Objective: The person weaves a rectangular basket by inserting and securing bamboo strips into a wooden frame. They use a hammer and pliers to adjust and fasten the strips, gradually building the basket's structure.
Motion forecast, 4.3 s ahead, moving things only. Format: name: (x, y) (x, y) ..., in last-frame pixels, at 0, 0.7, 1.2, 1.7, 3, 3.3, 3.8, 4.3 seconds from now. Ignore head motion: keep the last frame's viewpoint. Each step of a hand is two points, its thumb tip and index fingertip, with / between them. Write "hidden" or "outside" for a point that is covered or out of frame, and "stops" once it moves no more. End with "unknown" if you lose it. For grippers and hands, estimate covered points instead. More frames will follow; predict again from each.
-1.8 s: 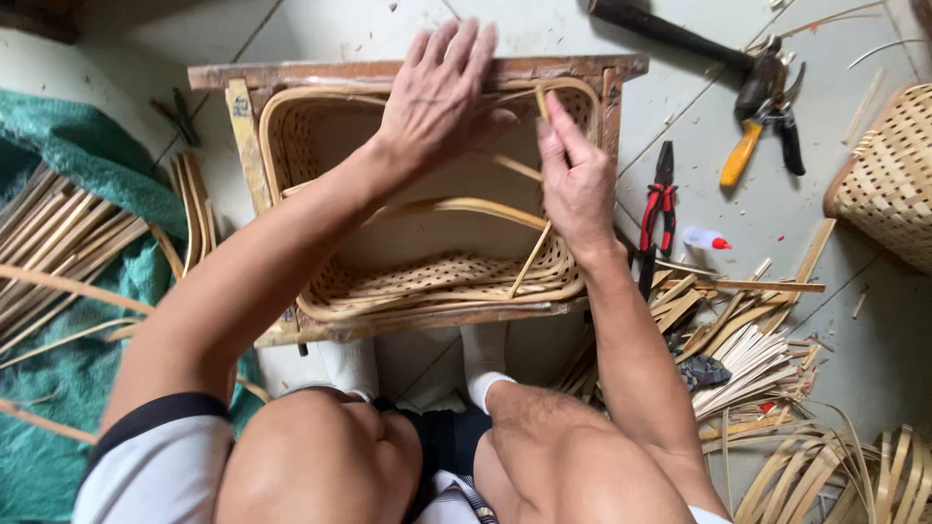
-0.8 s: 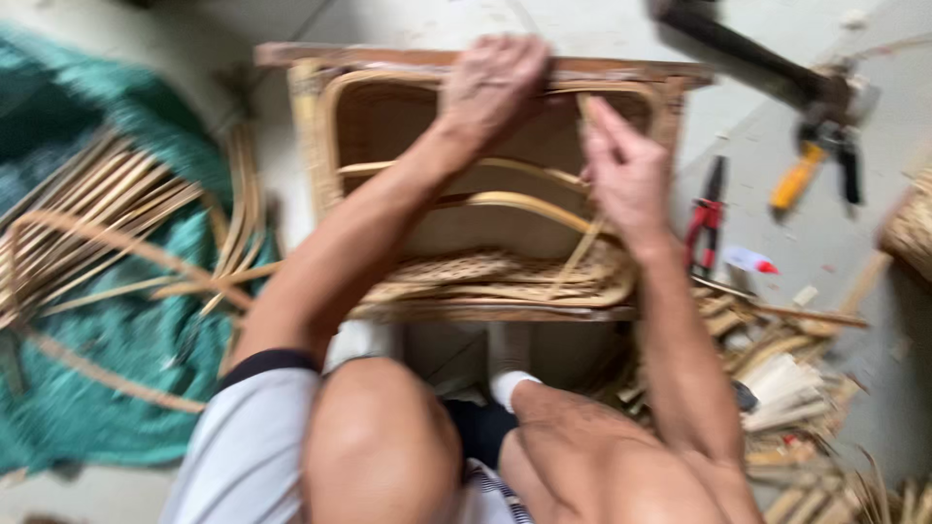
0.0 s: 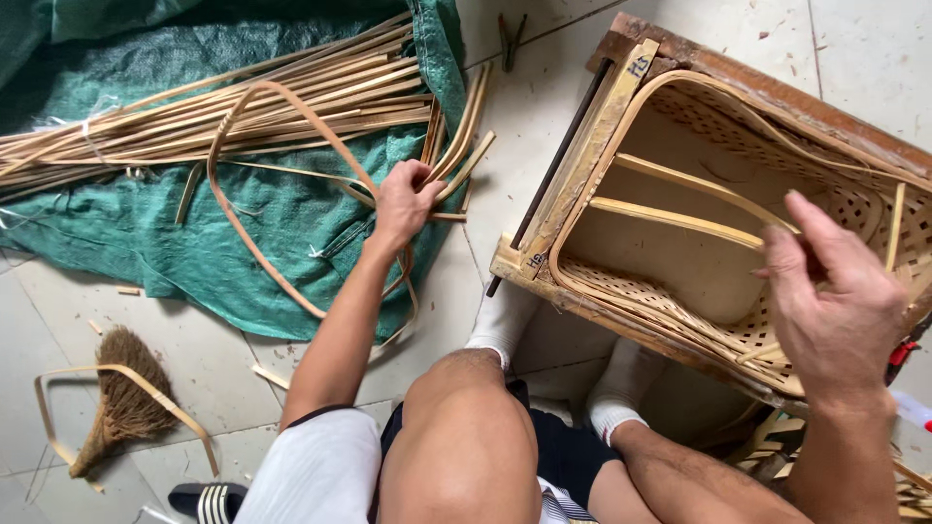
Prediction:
curved bamboo strip: (441, 164) (915, 330) (823, 320) (823, 305) (821, 308) (867, 281) stops
curved bamboo strip: hidden hidden hidden hidden hidden hidden (485, 171) (626, 256)
left hand: (441, 184)/(429, 178) (674, 377)/(730, 323) (659, 375)/(684, 345) (781, 270)/(832, 245) (840, 201)/(908, 132) (783, 293)/(843, 222) (471, 183)/(462, 170) (617, 272)/(631, 254)
right hand: (771, 231)/(790, 195) outside (924, 239)/outside (901, 235)/(931, 205) (888, 231)/(922, 203) (844, 247)/(875, 211) (789, 223)/(828, 175) (793, 255)/(885, 178)

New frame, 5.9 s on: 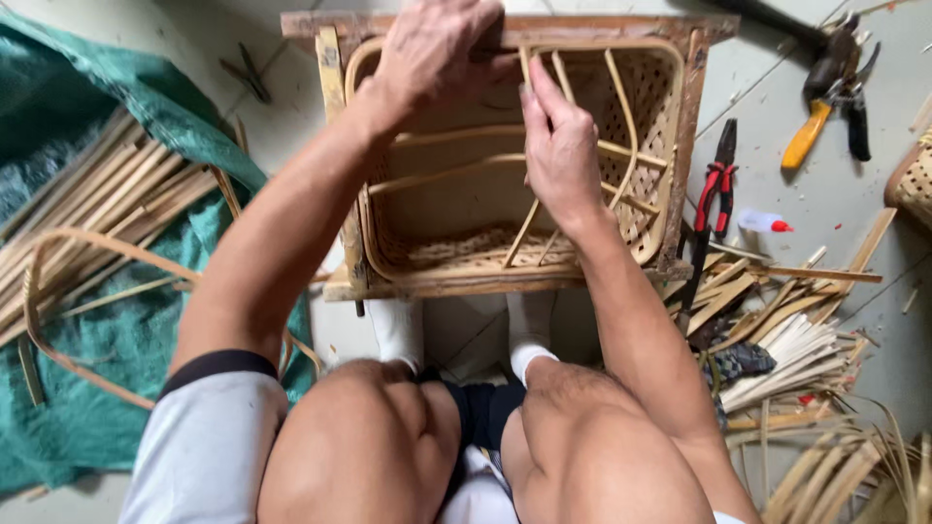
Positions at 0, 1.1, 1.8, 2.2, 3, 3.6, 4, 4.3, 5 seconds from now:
wide curved bamboo strip: hidden hidden hidden (280, 248) (519, 175) (501, 170) (498, 169) (508, 161) (505, 161)
left hand: (506, 71)/(487, 26) (488, 61)/(483, 33) (393, 50)/(387, 27) (289, 255)/(269, 242) (461, 291)/(464, 261) (460, 304)/(460, 268) (449, 34)/outside (472, 41)/(464, 19) unknown
right hand: (527, 100)/(534, 65) (524, 98)/(528, 63) (541, 100)/(551, 70) (466, 121)/(464, 83) (520, 79)/(527, 35) (493, 93)/(502, 44) (487, 86)/(496, 43) (497, 74)/(505, 33) (485, 68)/(493, 37)

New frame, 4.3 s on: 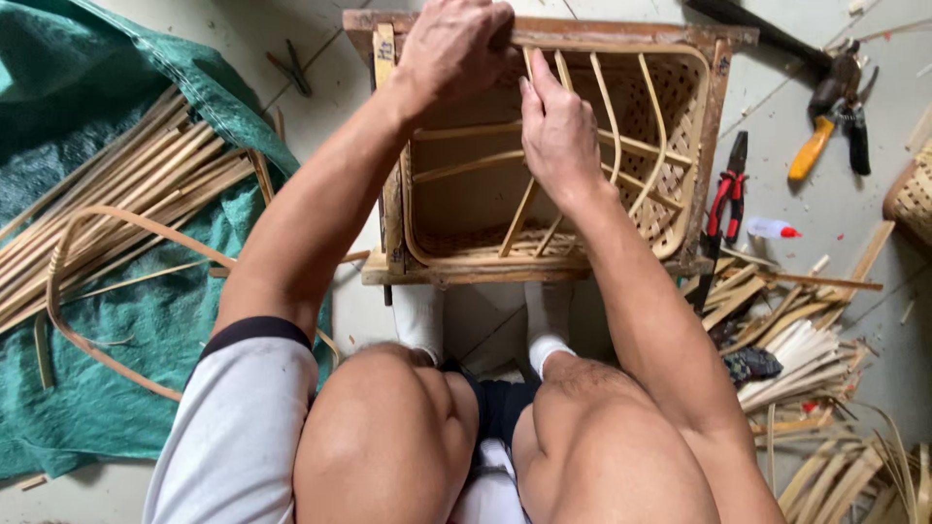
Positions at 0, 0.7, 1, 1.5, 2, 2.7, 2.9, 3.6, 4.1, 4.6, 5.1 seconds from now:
dark-handled hammer: (779, 39) (779, 39) (779, 39) (779, 39) (779, 39) (779, 39) (779, 39) outside (763, 92) (816, 94) (622, 326)
right hand: (528, 81)/(537, 42) (515, 75)/(524, 46) (694, 147)/(709, 104) (644, 337)/(652, 318) (634, 335)/(649, 316) (746, 155)/(772, 128) (720, 50)/outside outside (800, 150)/(784, 144) (787, 100)/(793, 114) (612, 342)/(612, 310)

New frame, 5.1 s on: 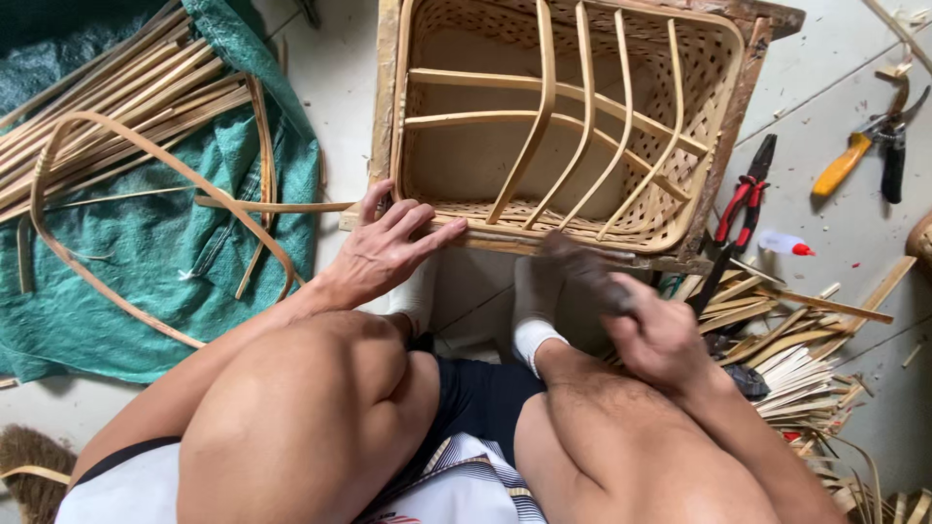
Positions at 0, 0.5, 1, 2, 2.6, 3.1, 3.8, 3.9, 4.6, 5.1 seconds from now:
dark-handled hammer: (619, 295) (606, 289) (674, 298) (451, 87) outside (700, 12) (831, 63) (831, 71) (828, 78) (766, 71)
left hand: (424, 240)/(465, 220) (414, 223)/(409, 179) (402, 201)/(391, 145) (326, 63)/(337, 59) outside outside (441, 22)/outside (426, 100)/(445, 67) (402, 228)/(443, 210) (417, 239)/(432, 204)
right hand: (607, 310)/(612, 278) (583, 295)/(584, 256) (645, 304)/(648, 272) (462, 110)/(454, 66) (569, 10)/outside (660, 28)/outside (799, 38)/(794, 10) (796, 53)/(793, 29) (787, 59)/(789, 26) (733, 68)/(730, 34)

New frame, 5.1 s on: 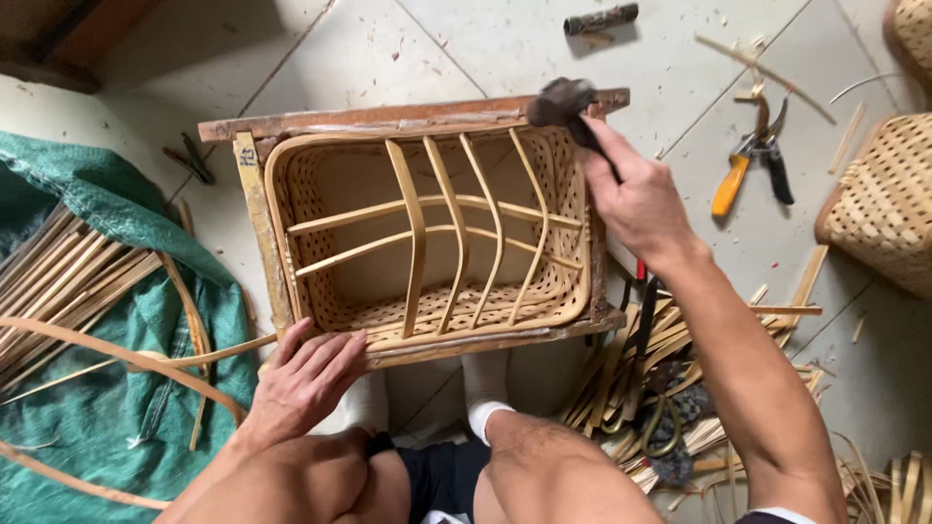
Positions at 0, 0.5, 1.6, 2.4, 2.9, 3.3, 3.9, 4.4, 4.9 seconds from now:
dark-handled hammer: (609, 160) (668, 192) (659, 354) (659, 397) (532, 420) (263, 453) (134, 236) (134, 173) (269, 161)
left hand: (360, 366)/(362, 333) (359, 360)/(364, 327) (354, 357)/(385, 341) (372, 366)/(375, 339) (317, 338)/(307, 301) (211, 334)/(269, 296) (269, 298)/(262, 264) (261, 269)/(256, 238) (263, 276)/(247, 237)
right hand: (590, 152)/(581, 120) (632, 182)/(635, 153) (629, 324)/(626, 306) (624, 358)/(626, 335) (544, 381)/(539, 345) (347, 407)/(324, 366) (256, 201)/(247, 161) (312, 150)/(304, 111) (396, 160)/(385, 120)

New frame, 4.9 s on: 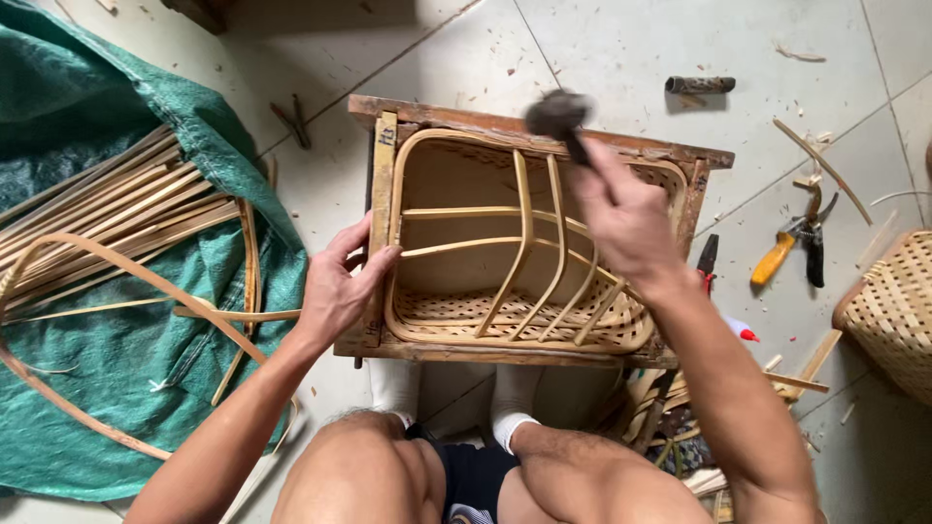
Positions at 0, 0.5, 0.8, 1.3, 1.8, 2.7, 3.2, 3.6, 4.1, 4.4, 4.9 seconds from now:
dark-handled hammer: (585, 167) (761, 223) (734, 251) (696, 191) (696, 191) (696, 191) (696, 191) (696, 191) (696, 191) (696, 191) hidden
red and black pliers: (705, 272) (705, 272) (705, 272) (685, 279) (768, 272) (465, 191) (544, 210) (550, 203) (558, 205) (611, 184) (713, 178)
left hand: (393, 252)/(381, 211) (411, 355)/(417, 321) (432, 300)/(430, 273) (452, 116)/(454, 133) (451, 121)/(450, 135) (438, 111)/(449, 115) (483, 122)/(474, 139) (489, 122)/(474, 130) (489, 122)/(480, 132) (489, 64)/(469, 71) (525, 63)/(476, 93)
right hand: (569, 180)/(561, 142) (718, 200)/(707, 197) (700, 231)/(706, 227) (671, 262)/(693, 250) (740, 271)/(728, 269) (453, 233)/(449, 225) (532, 263)/(511, 244) (552, 248)/(532, 238) (557, 236)/(547, 247) (602, 210)/(605, 239) (680, 216)/(669, 229)

